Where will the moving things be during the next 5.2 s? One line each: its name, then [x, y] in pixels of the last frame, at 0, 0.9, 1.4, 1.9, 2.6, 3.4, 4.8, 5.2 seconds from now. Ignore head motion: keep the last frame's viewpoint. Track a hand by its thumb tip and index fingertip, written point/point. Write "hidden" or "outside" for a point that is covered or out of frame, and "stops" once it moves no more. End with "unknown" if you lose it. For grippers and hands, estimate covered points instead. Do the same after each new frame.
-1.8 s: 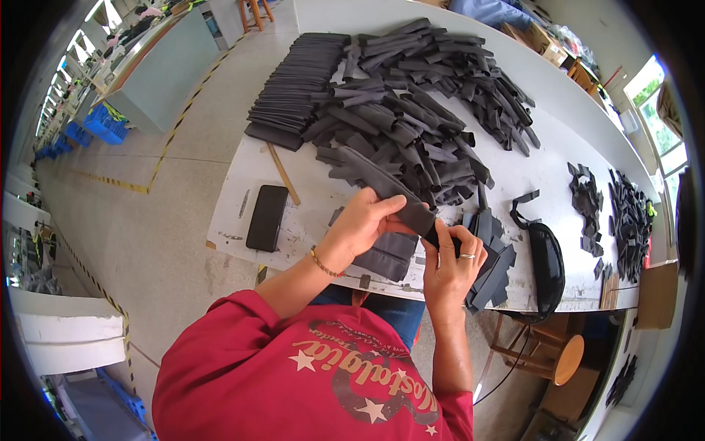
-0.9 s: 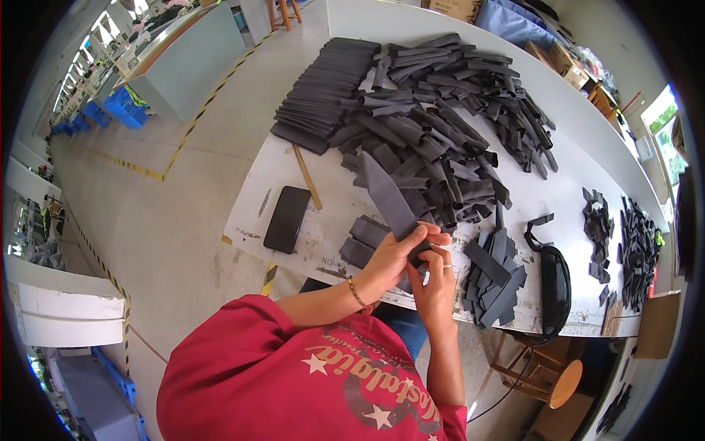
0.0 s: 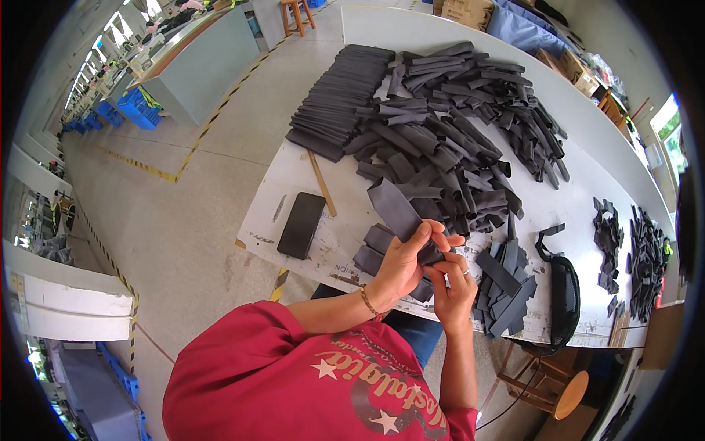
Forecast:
dark grey fabric sleeve: [403, 219] [430, 231] [388, 277] [398, 278] stops
dark grey fabric sleeve: hidden [409, 190] [409, 190] [403, 190] [382, 187] [397, 206] [406, 214] [395, 199]
flat black insert strip: [498, 273] [498, 273] [498, 273] [498, 273] [513, 259] [434, 276] [444, 262] [428, 267]
left hand: [422, 224]/[440, 230] [406, 200]/[430, 200] [376, 260]/[371, 251] [393, 200]/[398, 184] [379, 188]/[384, 185] [405, 212]/[413, 205] [414, 231]/[423, 212] [424, 233]/[426, 211]
right hand: [431, 268]/[437, 268] [453, 252]/[451, 249] [421, 293]/[431, 292] [489, 292]/[492, 292] [511, 270]/[520, 256] [424, 290]/[443, 266] [450, 274]/[453, 263] [424, 268]/[440, 249]

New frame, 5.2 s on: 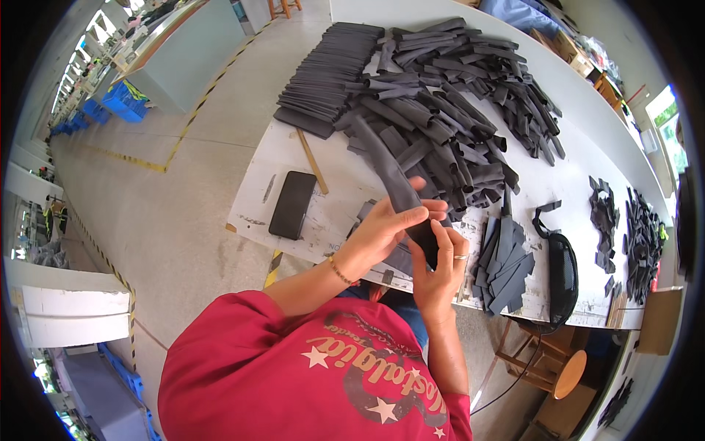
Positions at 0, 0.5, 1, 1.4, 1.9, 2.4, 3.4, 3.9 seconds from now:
dark grey fabric sleeve: [389, 173] [386, 177] [383, 183] [386, 193] [389, 192] [388, 197] [384, 192] [404, 213]
left hand: [421, 207]/[422, 184] [416, 199]/[428, 204] [417, 214]/[430, 221] [403, 186]/[423, 191] [413, 176]/[419, 195] [413, 193]/[426, 222] [398, 183]/[420, 184] [378, 173]/[398, 168]
right hand: [422, 244]/[437, 224] [405, 252]/[417, 239] [411, 248]/[416, 242] [419, 252]/[426, 251] [419, 264]/[425, 262] [411, 253]/[417, 252] [419, 234]/[425, 238] [444, 232]/[442, 235]

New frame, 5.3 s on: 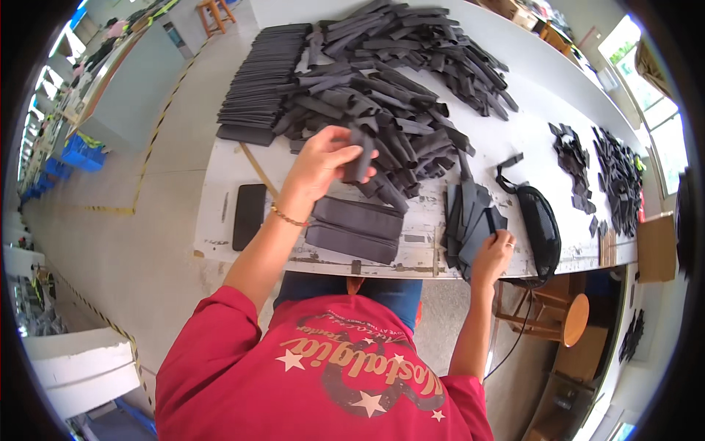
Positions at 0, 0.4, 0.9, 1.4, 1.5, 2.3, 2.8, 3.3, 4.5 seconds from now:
dark grey fabric sleeve: [359, 152] [378, 169] [329, 166] [329, 172] [329, 174] [330, 175] [331, 178] [328, 179] [332, 189]
flat black insert strip: [492, 224] [430, 231] [406, 236] [393, 230] [391, 227] [392, 214] [377, 233] [375, 228] hidden
left hand: [358, 146]/[358, 137] [372, 161]/[368, 143] [334, 173]/[325, 158] [333, 166]/[341, 167] [334, 167]/[343, 168] [367, 190]/[360, 171] [370, 196]/[388, 196] [362, 191]/[380, 195] [348, 190]/[372, 192]
right hand: [494, 236]/[497, 237] [425, 244]/[446, 246] [395, 253]/[410, 222] [385, 245]/[388, 221] [387, 242]/[389, 217] [389, 227]/[392, 200] [371, 235]/[378, 221] [376, 241]/[381, 232] [374, 236]/[382, 233]

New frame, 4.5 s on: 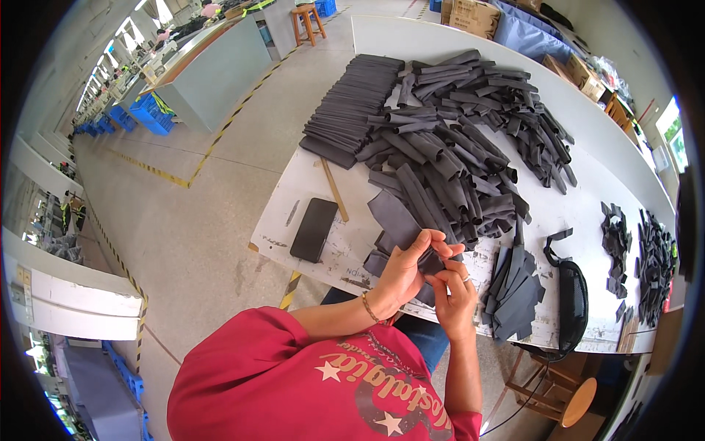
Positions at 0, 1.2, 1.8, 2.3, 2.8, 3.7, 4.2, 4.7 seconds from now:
dark grey fabric sleeve: [403, 226] [413, 244] [415, 244] [417, 244] [422, 250] [409, 283] stops
flat black insert strip: hidden hidden hidden hidden hidden [523, 285] [508, 278] [465, 273]
left hand: [421, 231]/[441, 238] [382, 196]/[397, 199] [395, 206]/[402, 201] [396, 209]/[400, 210] [399, 215]/[399, 223] [419, 199]/[415, 198] [408, 205]/[415, 205] [413, 204]/[421, 208]
right hand: [431, 278]/[438, 277] [450, 266]/[452, 269] [458, 264]/[459, 266] [458, 266]/[460, 269] [463, 263]/[461, 265] [516, 293]/[518, 297] [503, 288]/[511, 289] [459, 284]/[478, 262]

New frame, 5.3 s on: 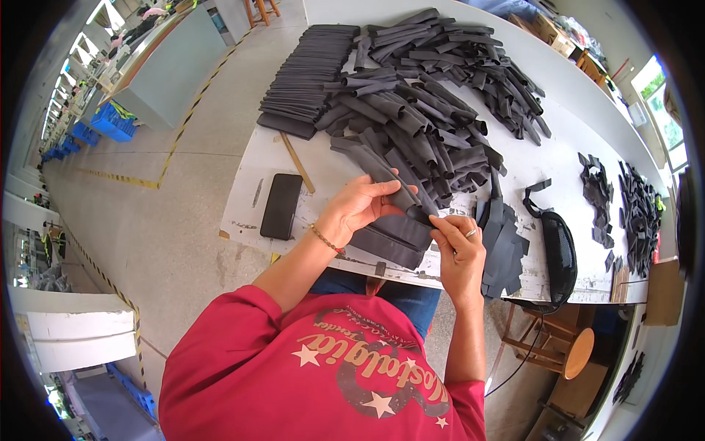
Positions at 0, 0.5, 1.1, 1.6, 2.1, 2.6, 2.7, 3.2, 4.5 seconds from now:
dark grey fabric sleeve: [379, 176] [379, 174] [392, 176] [365, 167] [351, 167] [359, 175] [361, 178] [356, 184] [382, 206]
flat black insert strip: [426, 219] [434, 214] [441, 217] [414, 231] [405, 222] [414, 225] [418, 230] hidden hidden
left hand: [394, 179]/[398, 172] [399, 181]/[403, 170] [410, 188]/[413, 170] [414, 192]/[426, 198] [395, 183]/[405, 191] [391, 179]/[405, 180] [381, 168]/[400, 165] [379, 186]/[404, 187] [357, 168]/[367, 165]
right hand: [435, 235]/[436, 219] [448, 231]/[444, 213] [453, 232]/[450, 212] [402, 231]/[419, 216] [405, 238]/[416, 227] [411, 241]/[418, 233] [409, 244]/[417, 238] [406, 245]/[412, 243] [430, 223]/[430, 226]

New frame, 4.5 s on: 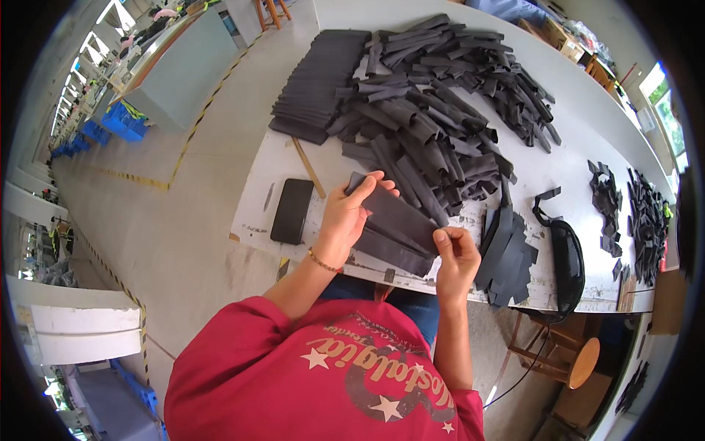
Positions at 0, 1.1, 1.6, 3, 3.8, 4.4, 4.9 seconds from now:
dark grey fabric sleeve: [394, 214] [403, 232] [403, 232] [403, 232] [403, 232] [403, 232] hidden
dark grey fabric sleeve: hidden [368, 157] [381, 172] [392, 178] [384, 168] [392, 176] [371, 185]
flat black insert strip: hidden [504, 229] [442, 241] [428, 221] [425, 221] [430, 221] [416, 234]
left hand: [371, 175]/[381, 172] [368, 158]/[373, 161] [379, 167]/[388, 169] [407, 186]/[403, 172] [413, 200]/[401, 172] [405, 192]/[404, 184] [413, 200]/[421, 190]
right hand: [441, 231]/[441, 234] [489, 245]/[490, 245] [434, 256]/[453, 253] [436, 236]/[438, 218] [431, 236]/[436, 215] [431, 236]/[434, 217] [405, 235]/[424, 216]

